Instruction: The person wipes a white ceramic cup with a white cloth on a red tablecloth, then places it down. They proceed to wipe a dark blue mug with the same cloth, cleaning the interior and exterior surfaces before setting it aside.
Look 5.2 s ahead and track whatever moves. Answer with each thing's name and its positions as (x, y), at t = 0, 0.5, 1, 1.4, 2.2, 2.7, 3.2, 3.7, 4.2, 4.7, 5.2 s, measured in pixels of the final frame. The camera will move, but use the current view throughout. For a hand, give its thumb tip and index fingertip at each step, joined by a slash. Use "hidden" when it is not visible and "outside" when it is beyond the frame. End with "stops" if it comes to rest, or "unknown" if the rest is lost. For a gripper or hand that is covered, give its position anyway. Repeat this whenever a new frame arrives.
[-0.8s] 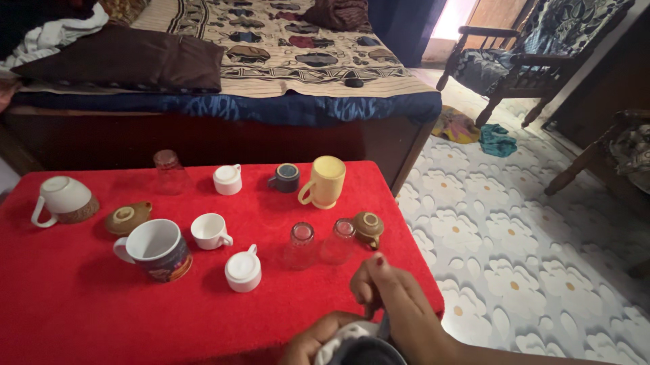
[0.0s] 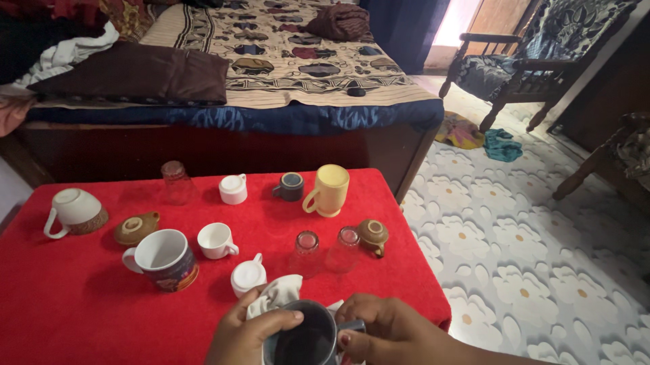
dark blue mug: (303, 336) (306, 319) (283, 317) (318, 313) (342, 315) (363, 318) (347, 321) (351, 314) (326, 318) (350, 313) (392, 338)
white cloth: (276, 295) (283, 288) (265, 287) (291, 292) (332, 290) (273, 310) outside outside outside (332, 361) (300, 326)
left hand: (292, 312)/(291, 288) (293, 326)/(297, 309) (267, 309)/(273, 292) (303, 310)/(299, 284) (324, 303)/(323, 279) (356, 339)/(361, 318) (355, 362)/(358, 323) outside/(370, 319) (327, 325)/(335, 306) outside/(352, 328) (282, 294)/(289, 276)
right hand: (344, 339)/(337, 342) (342, 342)/(348, 324) (321, 342)/(326, 338) (359, 316)/(362, 322) (364, 296)/(352, 306) (370, 298)/(392, 315) (349, 335)/(371, 328) (360, 322)/(376, 318) (359, 351)/(362, 291) (373, 284)/(354, 310) (408, 299)/(348, 313)

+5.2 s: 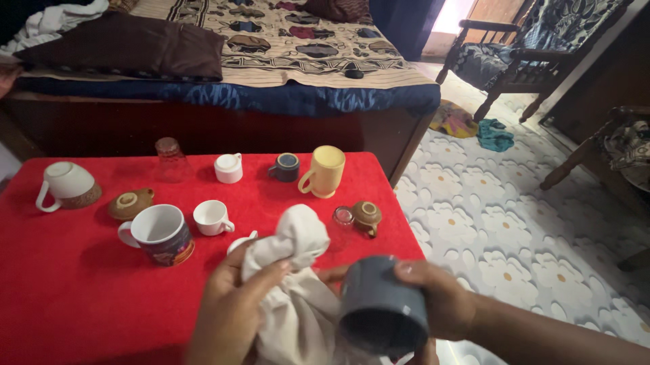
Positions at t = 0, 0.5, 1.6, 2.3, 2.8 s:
dark blue mug: (383, 304) (403, 261) (382, 266) (361, 290) (352, 292)
white cloth: (295, 294) (315, 296) (270, 300) (266, 302) (336, 336)
left hand: (278, 264)/(285, 247) (293, 265)/(310, 260) (256, 294)/(261, 247) (349, 327)/(359, 292) (352, 345)/(360, 278)
right hand: (399, 267)/(341, 282) (435, 223)/(387, 242) (411, 229)/(374, 249) (370, 255)/(361, 312) (369, 337)/(339, 260)

